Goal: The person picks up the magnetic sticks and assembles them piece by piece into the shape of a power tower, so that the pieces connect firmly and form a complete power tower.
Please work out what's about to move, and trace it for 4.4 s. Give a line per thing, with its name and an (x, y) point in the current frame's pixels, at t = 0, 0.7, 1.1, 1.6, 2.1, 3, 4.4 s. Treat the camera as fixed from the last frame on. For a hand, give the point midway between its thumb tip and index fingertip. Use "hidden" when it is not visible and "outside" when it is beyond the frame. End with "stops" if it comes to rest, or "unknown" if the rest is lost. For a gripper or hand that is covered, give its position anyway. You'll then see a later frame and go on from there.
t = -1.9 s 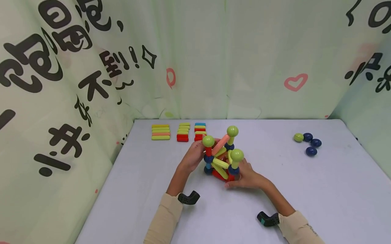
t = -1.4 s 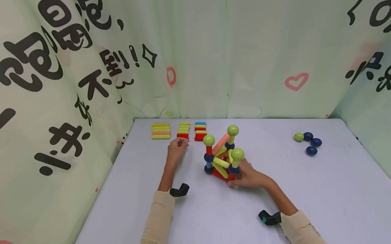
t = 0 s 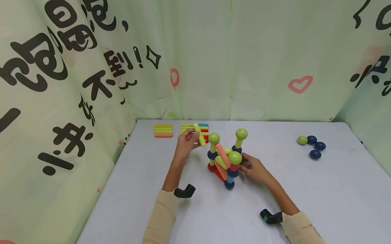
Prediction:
long lime green stick: (199, 135) (213, 131) (223, 138) (227, 143) (226, 142) (221, 153) (224, 153)
long pink stick: (163, 135) (163, 135) (163, 135) (163, 135) (163, 135) (166, 140) (220, 131)
left hand: (204, 131) (217, 134) (226, 143) (228, 146) (209, 147) (169, 140) (226, 142)
right hand: (240, 161) (233, 170) (232, 170) (232, 171) (233, 167) (241, 166) (234, 169)

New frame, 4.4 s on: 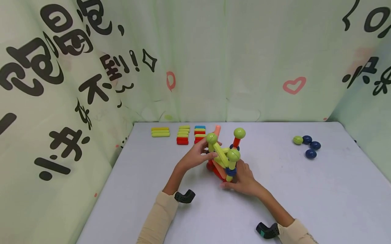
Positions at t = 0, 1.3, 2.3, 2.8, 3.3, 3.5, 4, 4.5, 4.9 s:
long lime green stick: (221, 154) (225, 155) (225, 156) (224, 158) (224, 158) (224, 159) (224, 159) (227, 157) (230, 158)
long pink stick: (217, 132) (225, 142) (225, 141) (222, 143) (223, 143) (222, 143) (223, 145) (224, 143) hidden
short red stick: (182, 142) (182, 142) (186, 142) (209, 134) (220, 135) (221, 136) (220, 139) stops
short red stick: (197, 142) (197, 142) (197, 142) (197, 142) (197, 142) (197, 142) (197, 142) (197, 142) (204, 135)
left hand: (223, 143) (220, 155) (194, 143) (212, 131) (222, 133) (224, 135) (211, 132) (205, 144) (209, 138)

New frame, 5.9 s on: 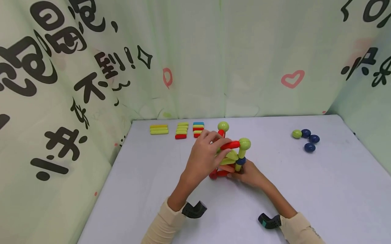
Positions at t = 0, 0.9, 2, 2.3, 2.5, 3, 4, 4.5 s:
magnetic stick and ball tower: (230, 155) (228, 155) (227, 162) (226, 162) (227, 162) (226, 162) (234, 159) (233, 149)
long pink stick: hidden hidden (220, 161) (221, 160) (221, 161) (222, 161) (226, 156) (227, 146)
short red stick: (221, 134) (219, 139) (223, 152) (223, 152) (224, 152) (224, 153) (229, 147) (229, 136)
short red stick: (230, 145) (230, 147) (237, 149) (237, 149) (237, 148) (238, 149) (245, 148) (244, 136)
short red stick: (181, 136) hidden (212, 128) (221, 129) (228, 134) (230, 140) (236, 137) (237, 127)
short red stick: (197, 136) (197, 136) (197, 136) (197, 136) (197, 136) (197, 136) (197, 136) (205, 131)
left hand: (234, 146) (195, 135) (217, 126) (226, 126) (232, 132) (232, 135) (204, 137) (210, 132)
right hand: (233, 165) (234, 169) (239, 166) (238, 167) (238, 167) (238, 167) (244, 165) (247, 156)

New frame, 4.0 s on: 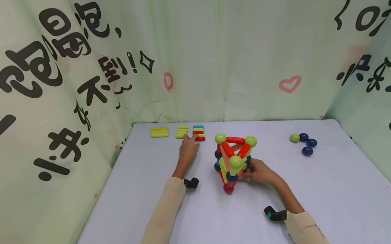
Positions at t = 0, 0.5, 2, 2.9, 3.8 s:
magnetic stick and ball tower: (233, 162) (233, 152) (231, 148) (232, 148) (235, 151)
long pink stick: (225, 159) (227, 149) (226, 147) (226, 147) hidden
short red stick: (228, 150) (229, 139) (227, 137) (228, 137) hidden
short red stick: (244, 151) (244, 140) (242, 137) (242, 137) hidden
short red stick: (235, 140) (236, 130) (233, 129) (234, 128) hidden
short red stick: (200, 139) (204, 133) (219, 119) stops
short lime green stick: (200, 135) hidden (200, 135) (197, 130) (252, 117)
left hand: (204, 140) (209, 135) (204, 134) (204, 131) (256, 120)
right hand: (243, 168) (246, 159) (236, 163) stops

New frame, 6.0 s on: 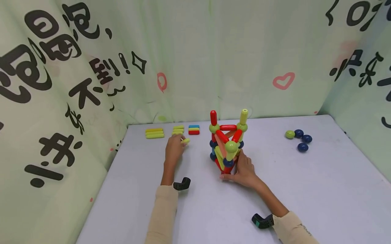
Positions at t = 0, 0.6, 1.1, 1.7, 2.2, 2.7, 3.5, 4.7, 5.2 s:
long pink stick: (221, 146) (221, 149) (221, 147) (221, 146) (221, 146) (221, 147) (223, 150) hidden (230, 147)
short red stick: (222, 137) (225, 139) (223, 138) (222, 136) (223, 136) (223, 136) (222, 136) (230, 137) (230, 137)
short red stick: (236, 136) (237, 136) (237, 136) (238, 136) (239, 135) (239, 135) (239, 135) (236, 129) (235, 128)
short red stick: (213, 118) (213, 117) (213, 118) (213, 118) (214, 118) (214, 117) (214, 118) (214, 127) (214, 127)
short lime green stick: (243, 117) (243, 117) (244, 117) (244, 117) (244, 117) (244, 117) (244, 118) (229, 111) (229, 111)
short lime green stick: (185, 142) (217, 130) (233, 136) (232, 136) (233, 137) (232, 136) (233, 136) (246, 127) (247, 128)
dark blue ball: (302, 147) (302, 147) (302, 147) (300, 146) (283, 135) (252, 104) (247, 106) (230, 99) (230, 99)
lime green ball: (290, 134) (290, 134) (290, 134) (290, 134) hidden hidden hidden (261, 111) (249, 115)
left hand: (191, 141) (223, 130) (239, 136) (216, 124) (219, 125) (219, 125) (223, 129) (229, 133) (223, 133)
right hand: (232, 161) (232, 161) (236, 159) (298, 141) (284, 133) (257, 105) (284, 121) (265, 110) (257, 114)

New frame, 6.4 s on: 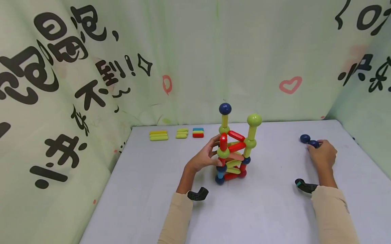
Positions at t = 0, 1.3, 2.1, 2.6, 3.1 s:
short red stick: (236, 147) hidden (246, 142) (245, 142) (242, 144)
short red stick: (223, 142) (237, 146) (238, 145) (237, 145) (233, 146)
short lime green stick: (252, 133) (254, 121) (253, 124) stops
lime green ball: (254, 120) (256, 112) stops
dark blue ball: (313, 144) (241, 133) (240, 133) (239, 133) (235, 134)
long lime green stick: (159, 138) (159, 138) (159, 138) (161, 139) (171, 131)
left hand: (228, 145) (236, 149) (185, 141) (163, 140) (178, 136)
right hand: (317, 143) (246, 134) (257, 139) (244, 158) (243, 165)

